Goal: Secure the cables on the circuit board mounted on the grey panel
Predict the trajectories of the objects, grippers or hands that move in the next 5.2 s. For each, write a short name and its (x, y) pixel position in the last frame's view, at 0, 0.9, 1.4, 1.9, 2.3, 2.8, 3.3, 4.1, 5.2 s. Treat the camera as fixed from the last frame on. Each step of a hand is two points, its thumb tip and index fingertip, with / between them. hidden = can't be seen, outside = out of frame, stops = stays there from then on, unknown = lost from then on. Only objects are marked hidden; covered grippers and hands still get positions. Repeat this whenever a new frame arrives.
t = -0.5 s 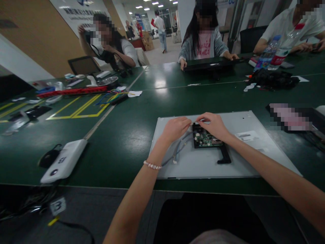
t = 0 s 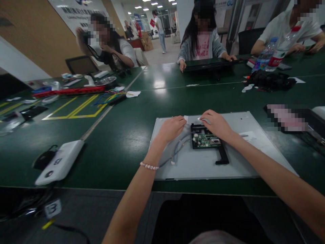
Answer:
white tape strip: (186, 119) (184, 120) (182, 118) (180, 119) (179, 119) (181, 118) (181, 118) (175, 142) (181, 143)
left hand: (183, 125)/(185, 125) (182, 125)/(185, 125) (180, 125)/(183, 126) (177, 124)/(180, 126) (178, 124)/(180, 125) (178, 124)/(181, 124) (178, 124)/(182, 124) (177, 152)/(179, 149) (182, 155)/(186, 151)
right hand: (203, 121)/(199, 121) (199, 126)/(195, 127) (200, 126)/(195, 127) (199, 125)/(194, 126) (198, 125)/(193, 126) (200, 125)/(195, 125) (201, 124)/(195, 122) (198, 128)/(190, 126) (254, 211)/(240, 204)

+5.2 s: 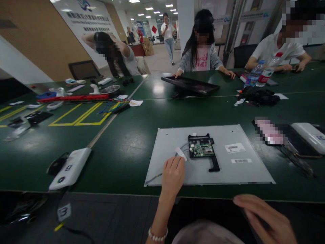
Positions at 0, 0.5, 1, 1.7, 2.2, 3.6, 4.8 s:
grey metal panel: (204, 152) (204, 152) (204, 152) (204, 152) (204, 152) (207, 155) (193, 154)
circuit board in black bracket: (201, 147) (201, 147) (201, 147) (201, 147) (201, 147) (202, 149) (190, 148)
white tape strip: (181, 154) (178, 155) (179, 158) (178, 155) (180, 157) (181, 156) (168, 155)
left hand: (182, 164)/(185, 161) (178, 165)/(181, 161) (174, 168)/(179, 157) (178, 162)/(180, 155) (180, 162)/(180, 154) (156, 163)/(147, 155) (160, 162)/(152, 152)
right hand: (236, 212)/(225, 205) (193, 189)/(183, 184) (188, 169)/(179, 162) (188, 173)/(179, 166) (192, 180)/(182, 172) (269, 165)/(265, 154) (251, 166)/(247, 155)

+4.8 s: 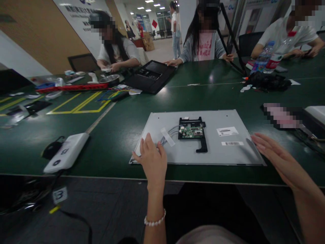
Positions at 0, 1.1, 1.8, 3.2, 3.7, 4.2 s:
grey metal panel: (195, 136) (166, 131) (152, 125) stops
circuit board in black bracket: (191, 130) (163, 125) (147, 121) (145, 120) (140, 114) (140, 114)
white tape strip: (168, 137) (140, 130) (126, 125) (125, 127) (125, 127) hidden
left hand: (159, 144)/(149, 133) (161, 144)/(151, 135) (163, 145)/(154, 135) (149, 133)/(150, 130) (149, 124)/(148, 123) (125, 130)/(127, 130)
right hand: (260, 147)/(254, 137) (197, 156)/(199, 140) (172, 153)/(173, 137) (174, 159)/(172, 147) stops

